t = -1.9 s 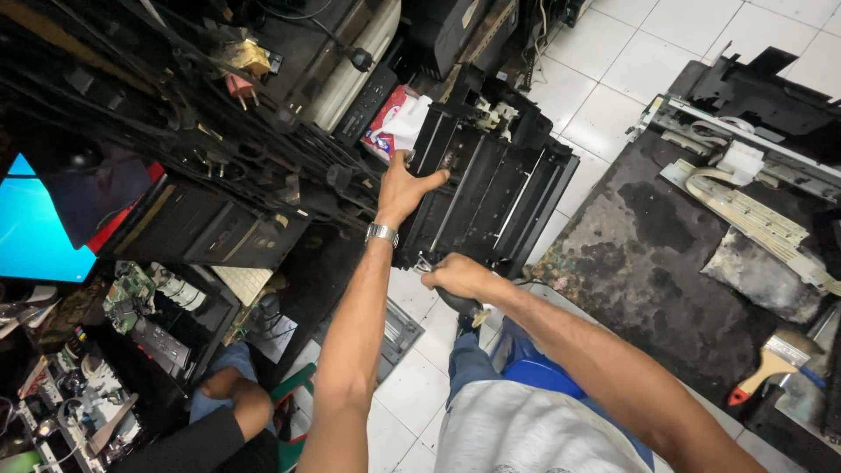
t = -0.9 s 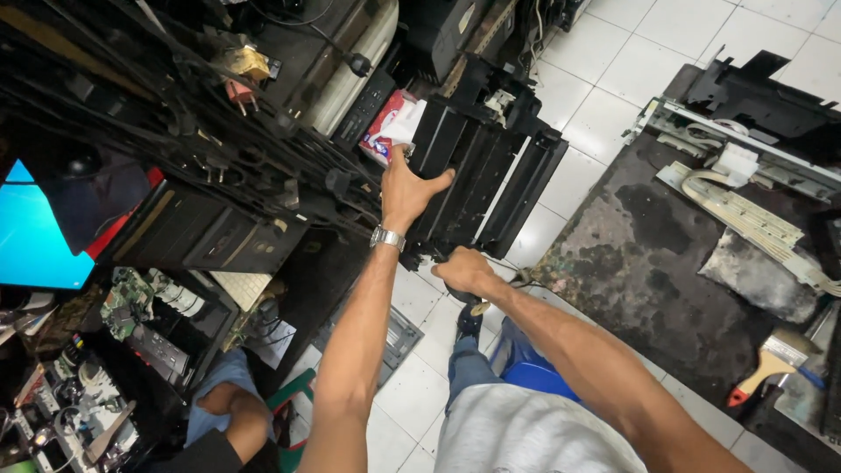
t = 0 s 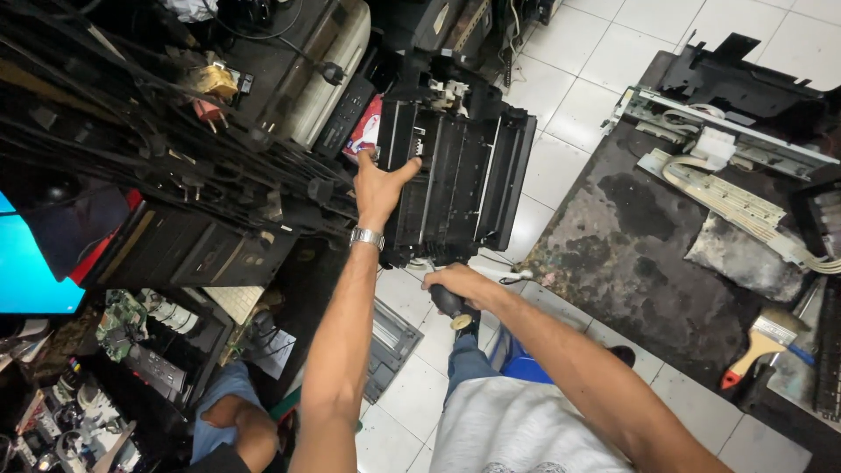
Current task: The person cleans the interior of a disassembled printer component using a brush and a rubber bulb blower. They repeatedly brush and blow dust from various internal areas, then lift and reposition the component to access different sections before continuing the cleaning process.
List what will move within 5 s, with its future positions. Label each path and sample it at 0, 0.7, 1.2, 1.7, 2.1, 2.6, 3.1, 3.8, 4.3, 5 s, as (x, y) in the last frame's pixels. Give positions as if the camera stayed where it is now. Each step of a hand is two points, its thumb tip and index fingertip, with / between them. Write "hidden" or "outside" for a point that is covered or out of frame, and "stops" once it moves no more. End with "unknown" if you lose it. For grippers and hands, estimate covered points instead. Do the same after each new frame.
black printer chassis: (451, 175) (438, 170) (444, 165) (440, 163) (445, 164) (445, 164) (441, 166) (440, 182) (444, 187) (452, 198)
black rubber bulb blower: (448, 298) (460, 302) (453, 297) (440, 297) (443, 303) (437, 305) (457, 300) (468, 291) (455, 299) (446, 303)
left hand: (420, 162)/(377, 153) (413, 164)/(367, 155) (429, 172)/(377, 156) (430, 178)/(376, 157) (434, 179)/(379, 158) (438, 177)/(383, 154) (437, 177)/(382, 158) (429, 177)/(378, 164) (431, 182)/(381, 168) (433, 186)/(389, 178)
right hand: (418, 291)/(431, 290) (440, 287)/(452, 290) (424, 285)/(440, 286) (418, 280)/(429, 283) (415, 291)/(426, 295) (414, 291)/(427, 290) (436, 284)/(451, 286) (443, 277)/(455, 279) (425, 282)/(439, 282) (420, 286)/(439, 285)

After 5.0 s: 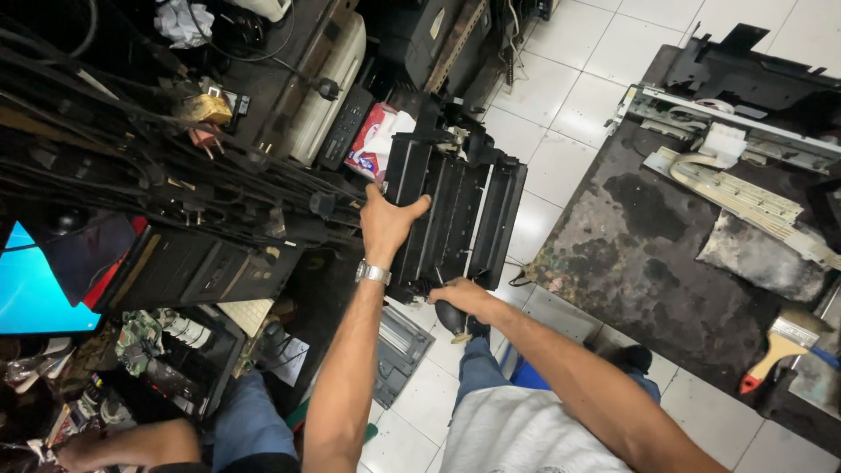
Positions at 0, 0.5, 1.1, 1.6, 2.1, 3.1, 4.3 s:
black printer chassis: (451, 210) (458, 214) (463, 224) (459, 226) (466, 224) (470, 238) (480, 232)
black rubber bulb blower: (451, 314) (447, 312) (459, 258) (487, 235) (466, 328) (468, 291) (487, 310)
left hand: (431, 200)/(387, 193) (433, 199)/(389, 190) (436, 206)/(391, 195) (429, 208)/(388, 197) (431, 202)/(393, 192) (437, 214)/(396, 201) (453, 206)/(414, 188)
right hand: (423, 298)/(443, 295) (421, 303)/(433, 298) (427, 243)/(438, 242) (468, 214)/(474, 217) (434, 318)/(446, 316) (435, 284)/(451, 279) (458, 304)/(472, 302)

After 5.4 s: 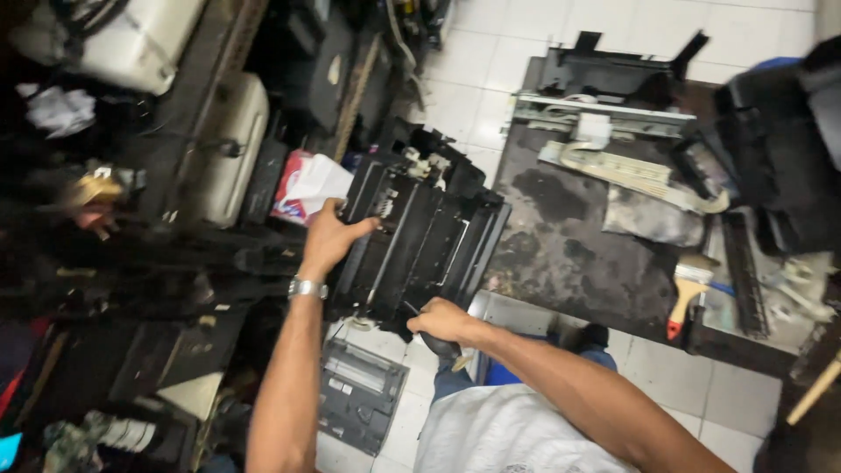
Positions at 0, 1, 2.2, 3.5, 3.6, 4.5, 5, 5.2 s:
black printer chassis: (414, 239) (539, 261) (528, 260) (528, 260) (528, 260) (516, 257) stops
black rubber bulb blower: (442, 343) (679, 232) (648, 217) stops
paintbrush with red-tipped handle: (687, 289) (687, 289) (687, 289) (678, 277) (697, 266) (591, 264) (542, 266) (597, 256)
left hand: (382, 221)/(346, 204) (538, 202)/(537, 194) (721, 298)/(757, 335) (504, 333)/(515, 316) (509, 330)/(521, 313) (510, 298)/(482, 274) (524, 301)/(496, 278) (557, 338)/(522, 305)
right hand: (407, 334)/(417, 333) (679, 230)/(697, 213) (828, 376)/outside (689, 311)/(672, 293) (697, 293)/(688, 279) (599, 280)/(596, 272) (554, 278)/(548, 270) (599, 270)/(602, 263)

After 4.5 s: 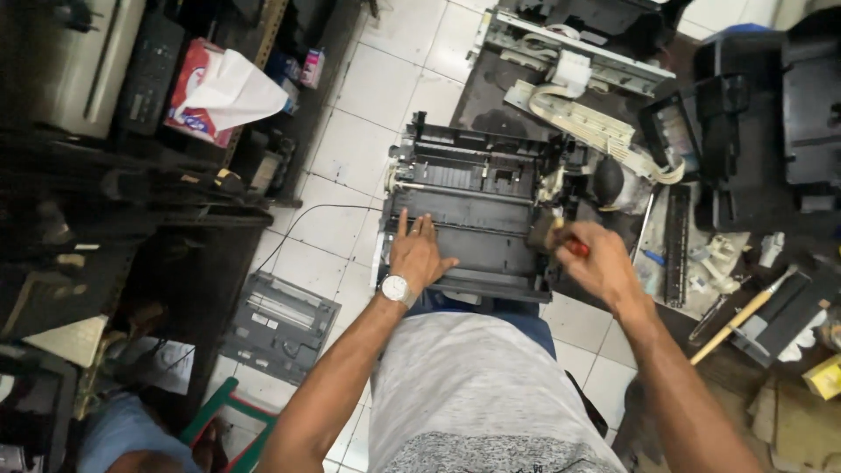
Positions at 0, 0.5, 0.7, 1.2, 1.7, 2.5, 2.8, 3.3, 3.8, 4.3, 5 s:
paintbrush with red-tipped handle: (557, 236) (502, 232) (562, 226) (502, 214) (541, 234) (535, 244) (503, 241) (527, 230) (557, 242) (549, 241) (466, 226)
left hand: (459, 260)/(430, 229) (475, 266)/(446, 236) (505, 309)/(471, 267) (484, 297)/(480, 272) (393, 254)/(396, 254) (395, 181)/(384, 177) stops
right hand: (557, 251)/(555, 240) (510, 243)/(504, 234) (557, 238)/(560, 230) (499, 216)/(504, 207) (542, 239)/(546, 229) (532, 259)/(531, 252) (505, 259)/(499, 248) (518, 250)/(521, 239) (561, 246)/(558, 238) (537, 256)/(542, 248) (462, 236)/(461, 230)

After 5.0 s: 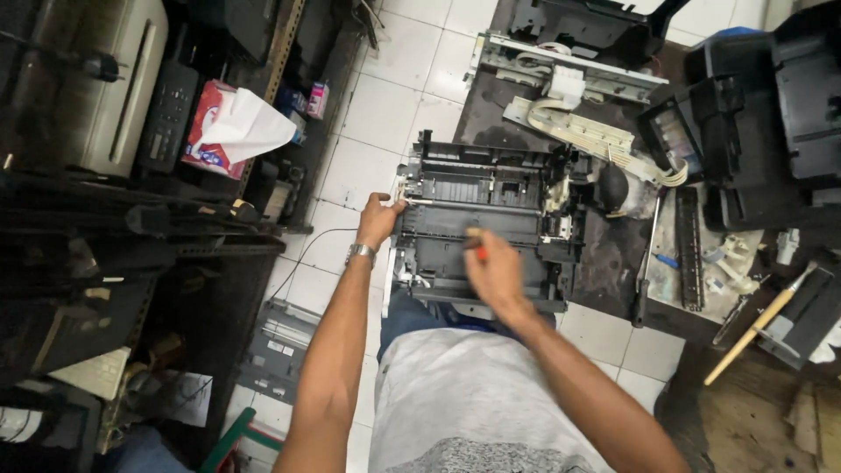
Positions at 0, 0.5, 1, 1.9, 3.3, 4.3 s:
paintbrush with red-tipped handle: (474, 240) (469, 236) (531, 243) (503, 249) (434, 243) (503, 244)
right hand: (470, 250)/(469, 245) (463, 242)/(463, 240) (524, 252)/(525, 242) (491, 263)/(495, 253) (434, 260)/(431, 254) (492, 257)/(494, 247)

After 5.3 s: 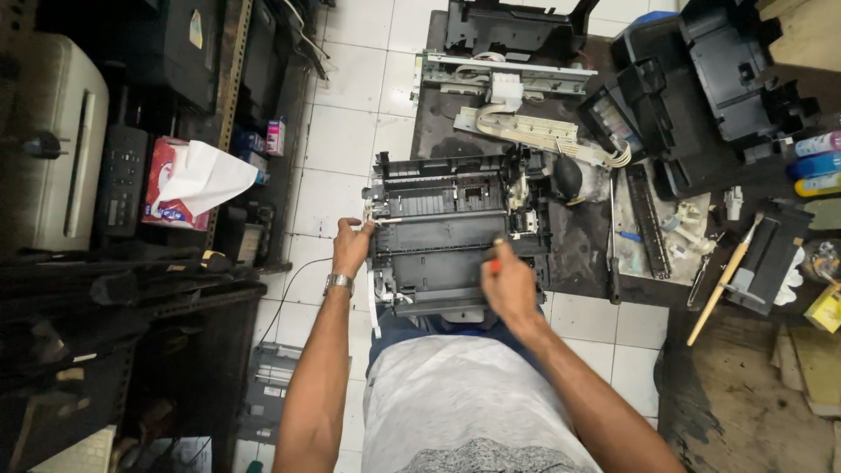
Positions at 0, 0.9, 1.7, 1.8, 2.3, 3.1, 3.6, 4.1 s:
paintbrush with red-tipped handle: (497, 251) (470, 257) (544, 249) (509, 243) (481, 231) (417, 205) (418, 196) (425, 191)
left hand: (372, 221)/(359, 224) (370, 225)/(356, 226) (382, 238)/(366, 233) stops
right hand: (480, 270)/(485, 256) (473, 276)/(466, 270) (553, 251)/(557, 238) (513, 248)/(514, 237) (481, 231)/(489, 225) (408, 195)/(415, 191) (424, 191)/(429, 183) (429, 192)/(429, 183)

